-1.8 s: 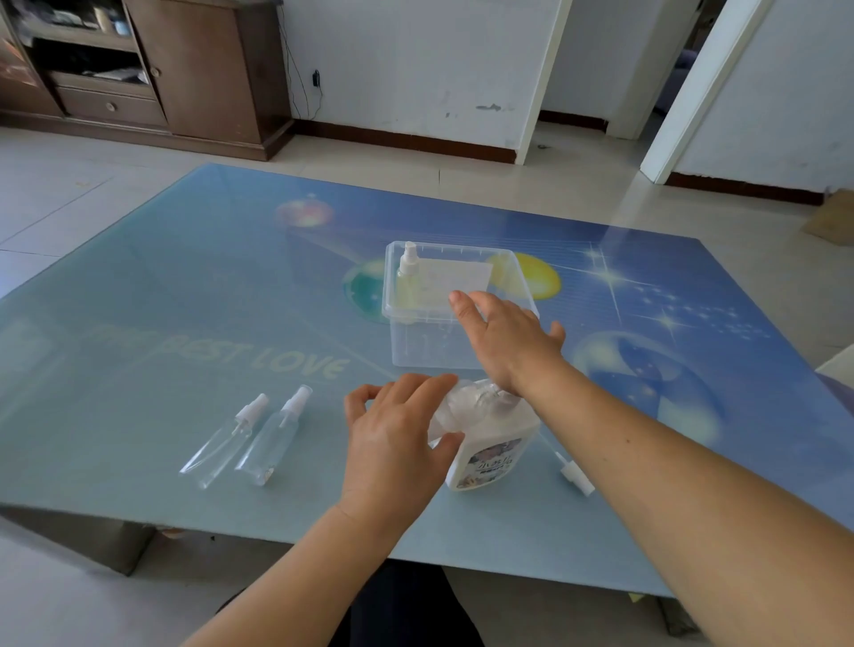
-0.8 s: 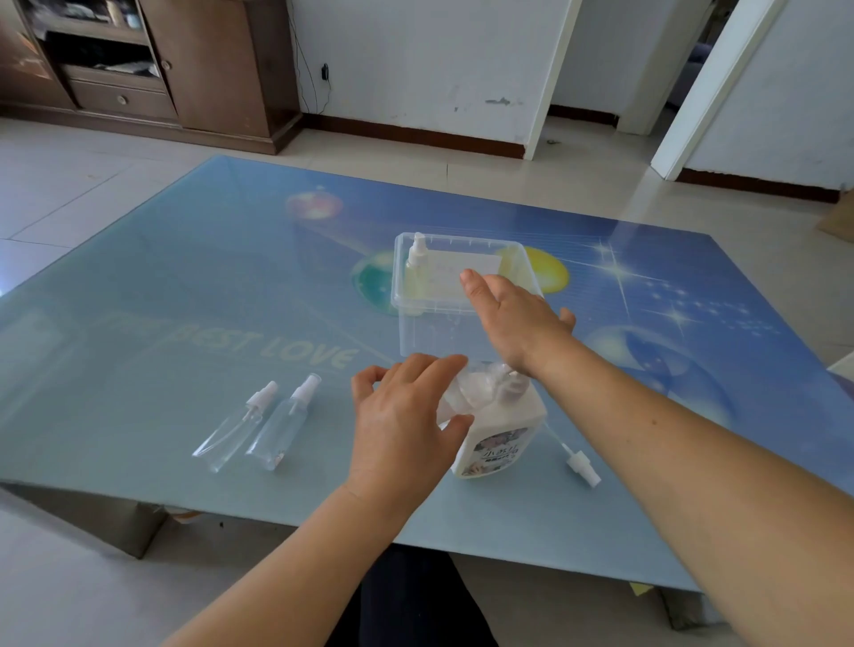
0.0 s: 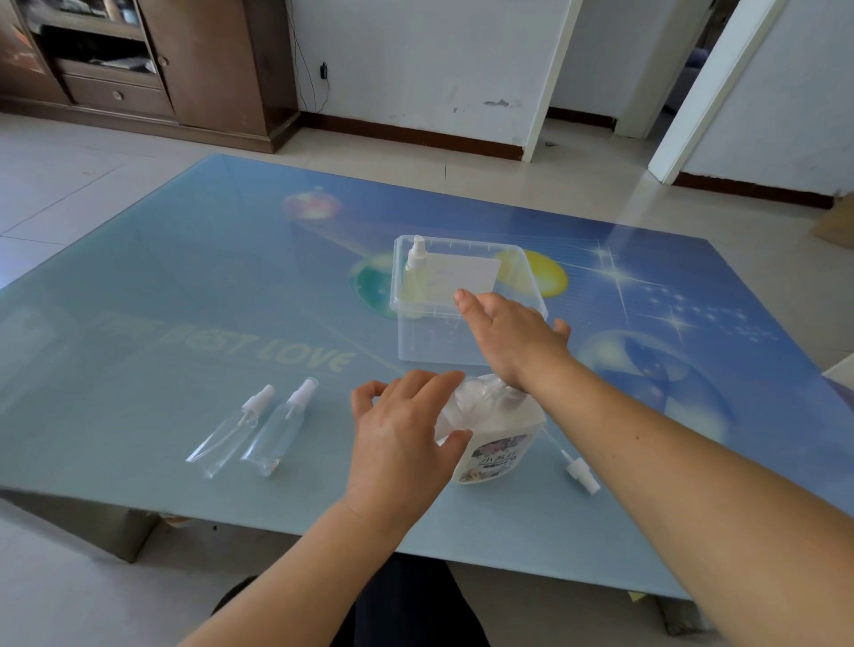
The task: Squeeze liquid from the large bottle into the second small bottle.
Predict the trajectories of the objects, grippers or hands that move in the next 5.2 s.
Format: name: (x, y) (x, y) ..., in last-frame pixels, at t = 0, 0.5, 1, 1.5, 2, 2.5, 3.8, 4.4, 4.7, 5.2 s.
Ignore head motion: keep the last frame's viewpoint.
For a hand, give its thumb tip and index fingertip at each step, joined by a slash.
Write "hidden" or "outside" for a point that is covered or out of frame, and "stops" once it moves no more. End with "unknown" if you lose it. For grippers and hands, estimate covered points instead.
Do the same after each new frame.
right hand: (462, 285)/(470, 299) (463, 278)/(467, 299) (464, 272)/(468, 292) (462, 268)/(466, 294) (466, 280)/(469, 302) (462, 286)/(470, 309) (472, 271)/(480, 298) (470, 272)/(479, 303) (470, 280)/(479, 311) (474, 280)/(484, 317)

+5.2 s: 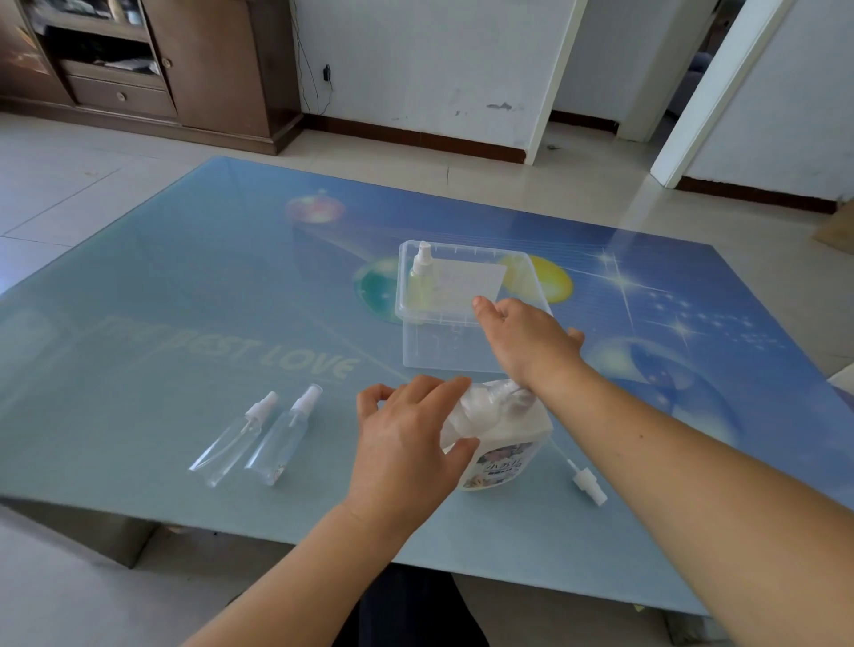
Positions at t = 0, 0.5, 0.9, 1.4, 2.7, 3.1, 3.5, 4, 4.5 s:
right hand: (482, 289)/(490, 326) (473, 288)/(484, 319) (471, 275)/(486, 294) (475, 286)/(490, 310) (474, 279)/(485, 303) (477, 287)/(487, 319) (477, 278)/(486, 309) (480, 272)/(484, 294) (473, 280)/(481, 295)

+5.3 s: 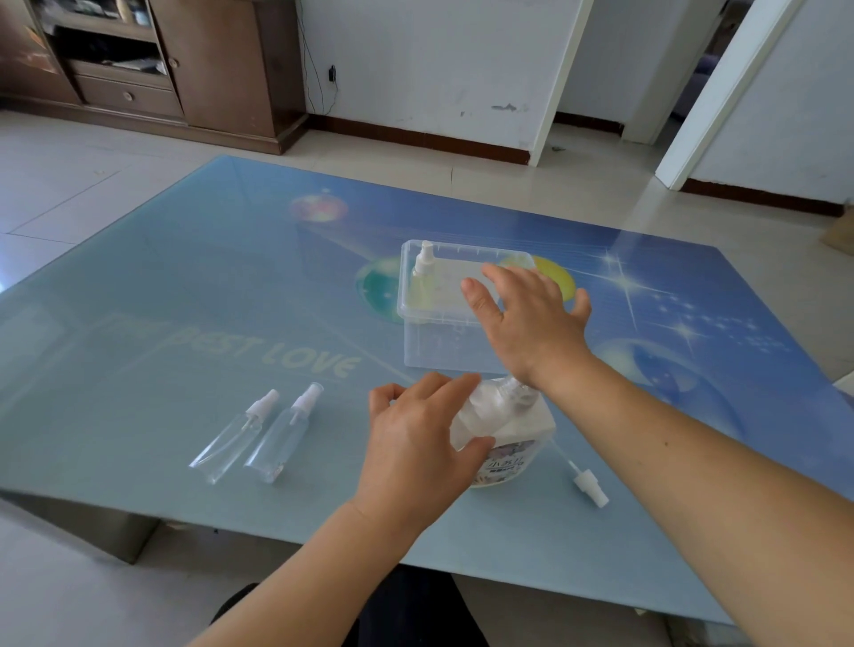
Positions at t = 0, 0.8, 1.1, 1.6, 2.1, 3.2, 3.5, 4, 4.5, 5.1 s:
right hand: (468, 277)/(481, 265) (462, 292)/(482, 261) (467, 275)/(488, 240) (464, 281)/(485, 252) (468, 288)/(485, 269) (474, 284)/(486, 283) (482, 266)/(493, 261) (478, 275)/(491, 273) (478, 284)/(493, 283) (482, 284)/(495, 284)

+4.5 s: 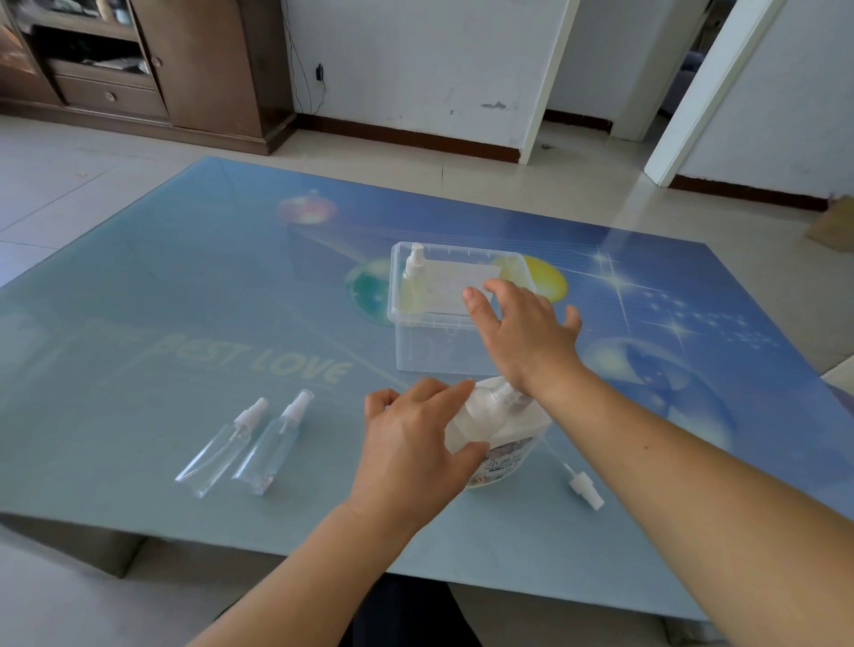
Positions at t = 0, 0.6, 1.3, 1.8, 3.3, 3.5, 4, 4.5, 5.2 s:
small clear plastic bottle: (454, 427) (456, 425) (458, 421) (458, 425) (462, 411) stops
left hand: (485, 440)/(482, 386) (486, 439)/(481, 387) (489, 441)/(482, 384) (489, 442)/(484, 379) (494, 429)/(484, 368) (491, 439)/(486, 379) (491, 431)/(484, 370) stops
right hand: (469, 287)/(485, 285) (473, 287)/(486, 286) (473, 278)/(485, 275) (476, 286)/(486, 289) (476, 269)/(489, 257) (478, 280)/(490, 279) (476, 273)/(488, 268) (480, 268)/(492, 259) (468, 278)/(480, 253)

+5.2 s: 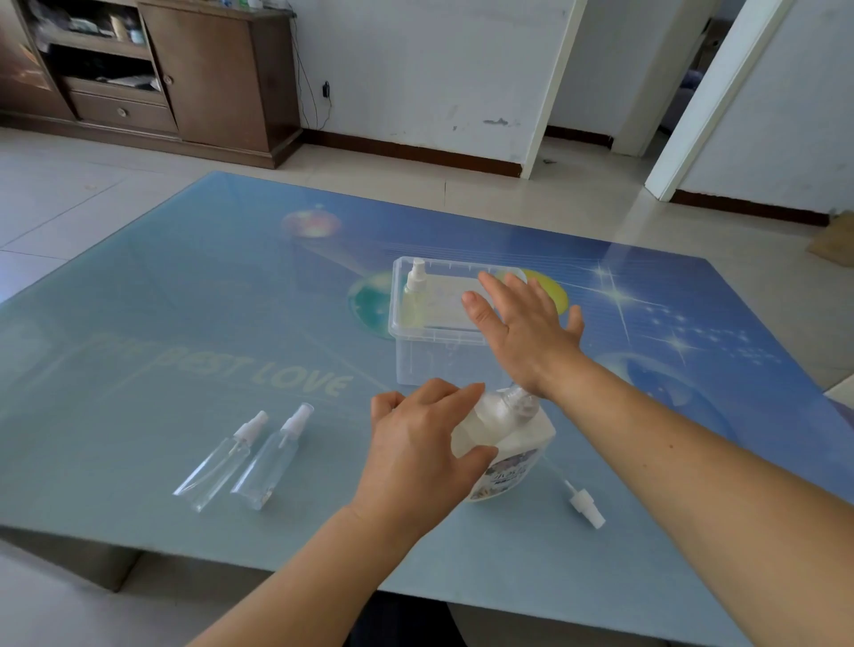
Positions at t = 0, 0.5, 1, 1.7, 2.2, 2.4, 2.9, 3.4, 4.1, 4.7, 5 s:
right hand: (467, 295)/(480, 270) (475, 289)/(488, 267) (475, 292)/(488, 279) (488, 303)/(496, 306) (483, 295)/(491, 300) (487, 305)/(495, 312) (481, 298)/(487, 311) (478, 295)/(485, 305) (476, 298)/(484, 310) (476, 298)/(485, 323) (479, 299)/(485, 317)

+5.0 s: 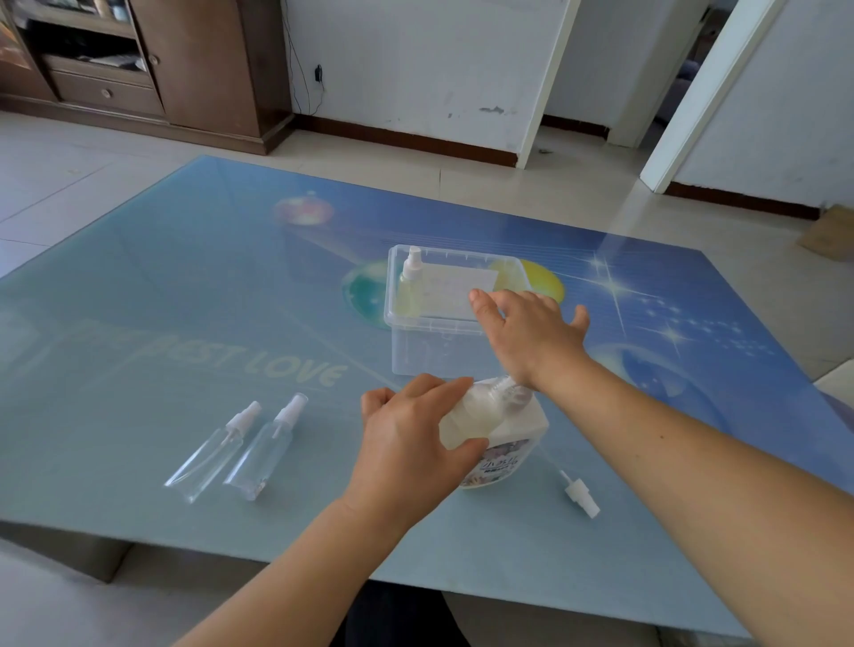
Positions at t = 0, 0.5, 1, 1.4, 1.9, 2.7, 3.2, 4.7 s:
right hand: (477, 288)/(483, 306) (479, 295)/(485, 310) (470, 293)/(480, 303) (480, 280)/(486, 289) (480, 277)/(487, 283) (478, 284)/(486, 297) (482, 280)/(487, 301) (480, 293)/(485, 306)

